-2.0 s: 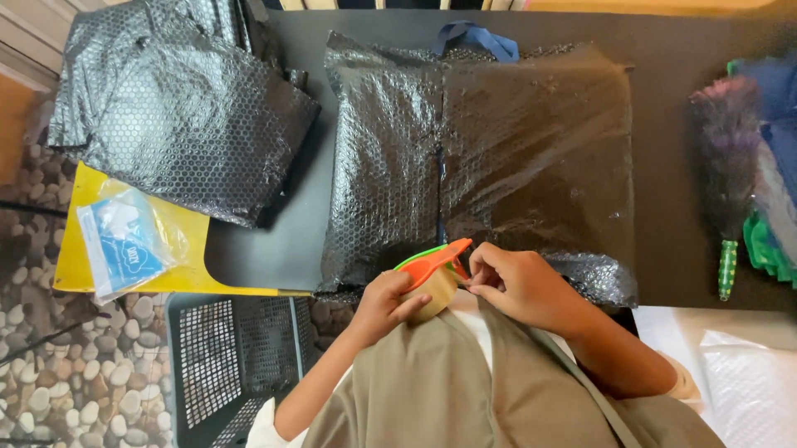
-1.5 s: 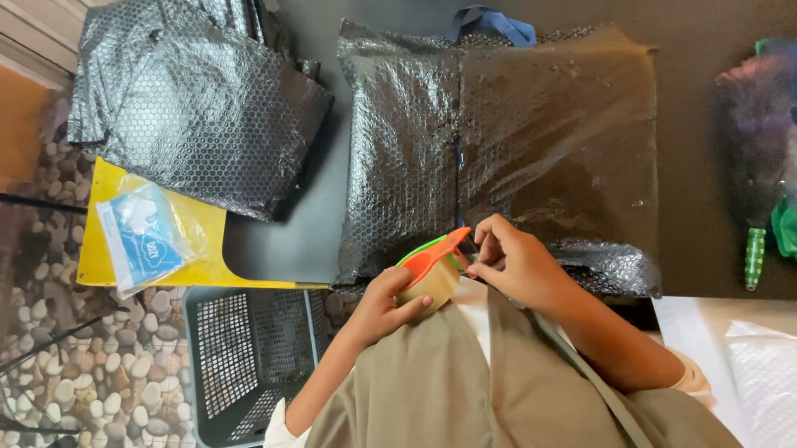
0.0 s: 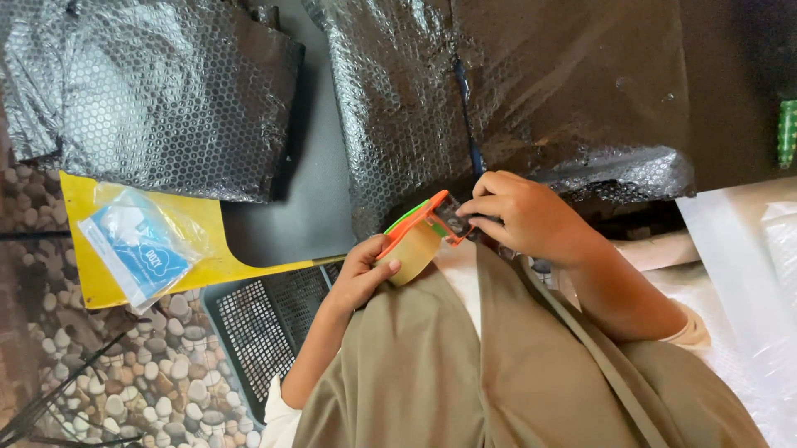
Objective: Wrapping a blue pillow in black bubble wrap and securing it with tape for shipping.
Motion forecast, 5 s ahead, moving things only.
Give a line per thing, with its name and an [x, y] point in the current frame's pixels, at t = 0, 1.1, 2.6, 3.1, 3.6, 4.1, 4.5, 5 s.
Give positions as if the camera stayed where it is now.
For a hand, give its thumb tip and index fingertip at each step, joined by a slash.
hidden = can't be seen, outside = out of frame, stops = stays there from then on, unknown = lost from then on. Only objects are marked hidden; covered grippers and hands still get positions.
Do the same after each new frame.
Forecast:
orange tape dispenser with tape roll: [416, 238] [428, 238] [432, 225] [431, 227] [417, 242] [398, 244] [261, 211] [280, 224]
strip of clear tape: hidden hidden hidden hidden [509, 178] [449, 214] [491, 190] [615, 31]
left hand: [399, 262]/[387, 266] [415, 259]/[398, 262] [408, 244]/[397, 252] [423, 249]/[402, 258] [402, 270]/[373, 268] [380, 274]/[367, 279] [290, 224]/[276, 250] [360, 174]/[347, 153]
right hand: [474, 217]/[468, 214] [500, 235]/[506, 229] [494, 208]/[506, 179] [466, 214]/[476, 216] [543, 138]/[554, 142] [451, 202]/[460, 211] [504, 187]/[509, 181] [513, 130]/[557, 61]

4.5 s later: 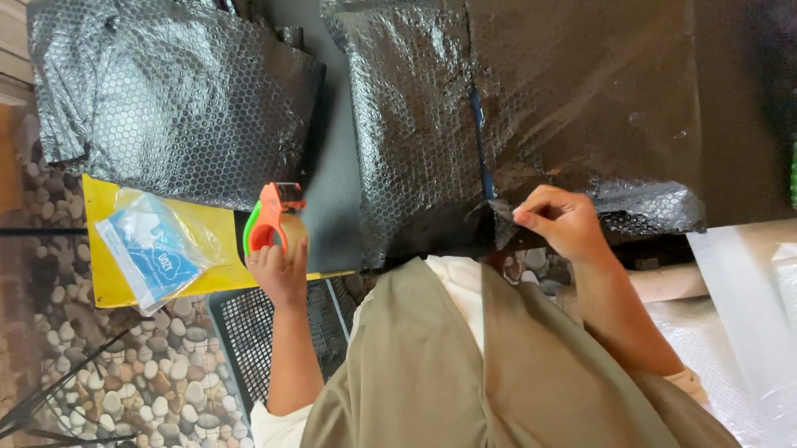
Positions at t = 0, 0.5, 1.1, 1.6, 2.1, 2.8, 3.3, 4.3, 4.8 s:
orange tape dispenser with tape roll: [274, 225] [290, 239] stops
blue pillow in black bubble wrap: [521, 115] [521, 115] [524, 103] [516, 111] [512, 111] [516, 108] [512, 112] stops
strip of clear tape: [501, 220] [628, 83] [563, 75] [507, 90] [498, 94] [514, 97] [517, 103] [521, 109] [523, 111]
left hand: [302, 239]/[286, 264] [373, 195]/[362, 175] [474, 184]/[465, 132] [466, 147]/[463, 134] [465, 122]/[456, 126] [471, 122]/[498, 105] [487, 121]/[499, 110] [486, 122]/[502, 114] [495, 131]/[506, 113]
right hand: [513, 219]/[518, 213] [525, 168]/[571, 107] [507, 119]/[584, 60] [483, 130]/[530, 75] [493, 132]/[514, 77] [501, 116]/[517, 75] [514, 130]/[522, 79] [538, 94]/[532, 85] [547, 105]/[541, 104]

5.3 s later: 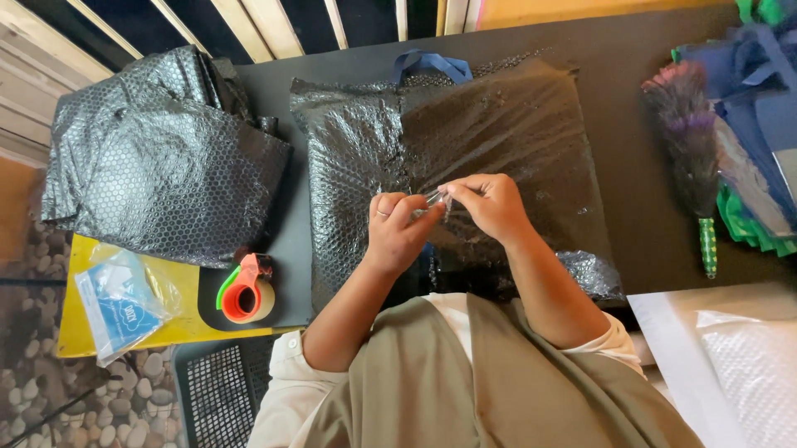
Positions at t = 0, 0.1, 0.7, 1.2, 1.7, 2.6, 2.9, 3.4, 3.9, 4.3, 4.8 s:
strip of clear tape: [436, 199] [440, 204] [432, 232] [412, 225] [408, 222] [414, 177] [406, 181] [411, 171] [410, 172] [409, 167] [412, 164]
left hand: [437, 210]/[440, 211] [436, 217]/[441, 221] [415, 254]/[418, 249] [401, 250]/[404, 249] [379, 237]/[391, 239] [402, 182]/[396, 186] [394, 188]/[387, 189] [397, 175]/[395, 166] [399, 174]/[397, 166] [396, 173]/[395, 161] [394, 186]/[403, 158]
right hand: [449, 187]/[442, 190] [455, 186]/[446, 188] [452, 216]/[454, 214] [420, 226]/[425, 197] [419, 224]/[420, 198] [428, 186]/[429, 163] [423, 189]/[422, 167] [423, 168]/[435, 156] [421, 169]/[430, 158] [417, 172]/[434, 152] [429, 174]/[440, 147]

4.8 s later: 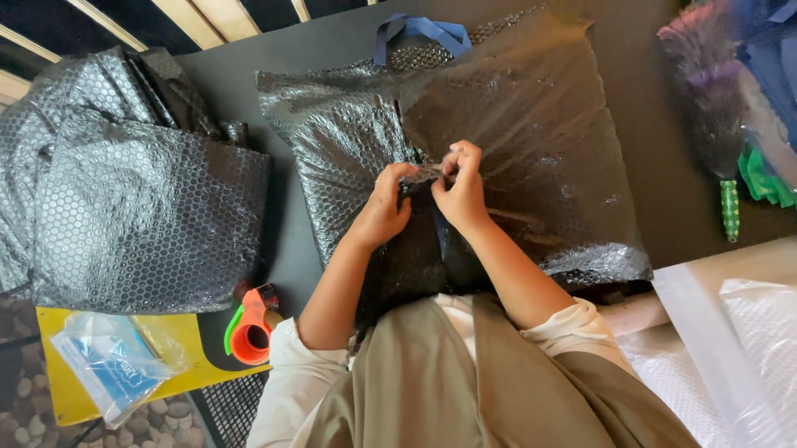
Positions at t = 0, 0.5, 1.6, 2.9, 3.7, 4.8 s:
left hand: [406, 201]/[414, 170] [407, 178]/[404, 167] [411, 184]/[406, 181] [409, 220]/[411, 189] [404, 197]/[405, 190] [397, 201]/[406, 188]
right hand: [441, 179]/[453, 148] [429, 184]/[440, 148] [415, 173]/[434, 149] [430, 207]/[417, 172] [418, 180]/[423, 178] [443, 188]/[436, 175]

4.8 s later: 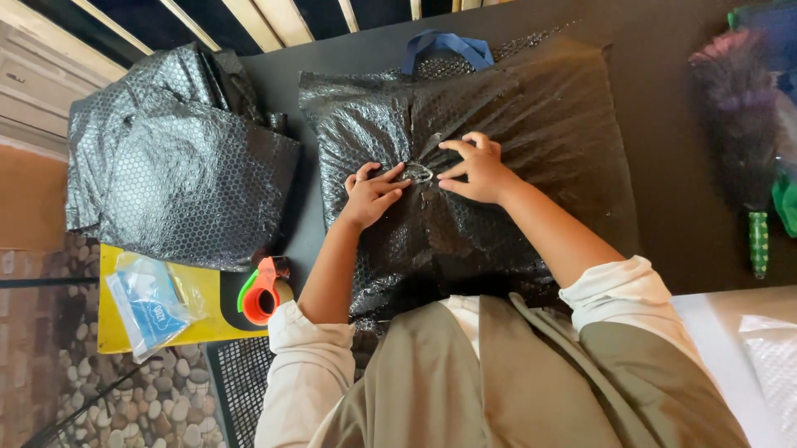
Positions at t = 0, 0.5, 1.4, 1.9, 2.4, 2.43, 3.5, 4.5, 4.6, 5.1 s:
orange tape dispenser with tape roll: [263, 295] [263, 295] [269, 293] [294, 305] [325, 308] [328, 307] [400, 327] [394, 404] [372, 413] outside
strip of clear tape: hidden hidden hidden hidden hidden hidden hidden [404, 313] [382, 327] [297, 351]
left hand: [399, 192]/[409, 182] [404, 194]/[410, 182] [293, 311]/[237, 284] [311, 341]/[264, 290] [343, 349]/[298, 284] [345, 348]/[299, 283] [418, 372]/[404, 348] outside/[399, 443] outside outside
right hand: [442, 184]/[438, 173] [429, 167]/[431, 137] [513, 216]/[505, 204] [338, 290]/[329, 257] [320, 287]/[315, 275] [324, 286]/[319, 275] [416, 292]/[419, 288] [396, 297]/[407, 294] [378, 318]/[390, 316] [298, 350]/[305, 346]

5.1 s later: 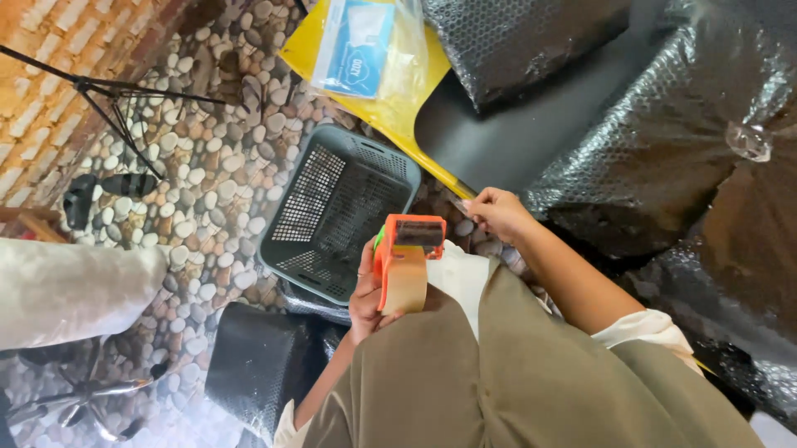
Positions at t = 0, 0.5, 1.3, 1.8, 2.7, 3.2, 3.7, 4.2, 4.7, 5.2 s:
orange tape dispenser with tape roll: [406, 264] [337, 235] [376, 222] [398, 236] [401, 235] [400, 240] [397, 252] [388, 250] [340, 240] [349, 240]
strip of clear tape: [462, 207] [415, 162] [416, 148] stops
strip of clear tape: hidden hidden hidden hidden hidden [446, 224] [468, 201] [421, 215] [428, 183] [428, 183]
left hand: [403, 316]/[402, 304] [337, 277]/[345, 263] [369, 261]/[378, 250] [392, 266]/[393, 262] [395, 261]/[390, 262] [402, 280]/[383, 271] [390, 292]/[372, 284] [372, 283]/[361, 285] [333, 279]/[331, 281] [340, 273]/[333, 282]
right hand: [463, 207]/[472, 209] [418, 154]/[427, 151] [413, 151]/[405, 132] [428, 186]/[408, 192] [445, 227]/[452, 214] [458, 210]/[463, 200] [481, 182]/[482, 172] [422, 214]/[419, 215] [435, 173]/[440, 158] [435, 172]/[454, 129]

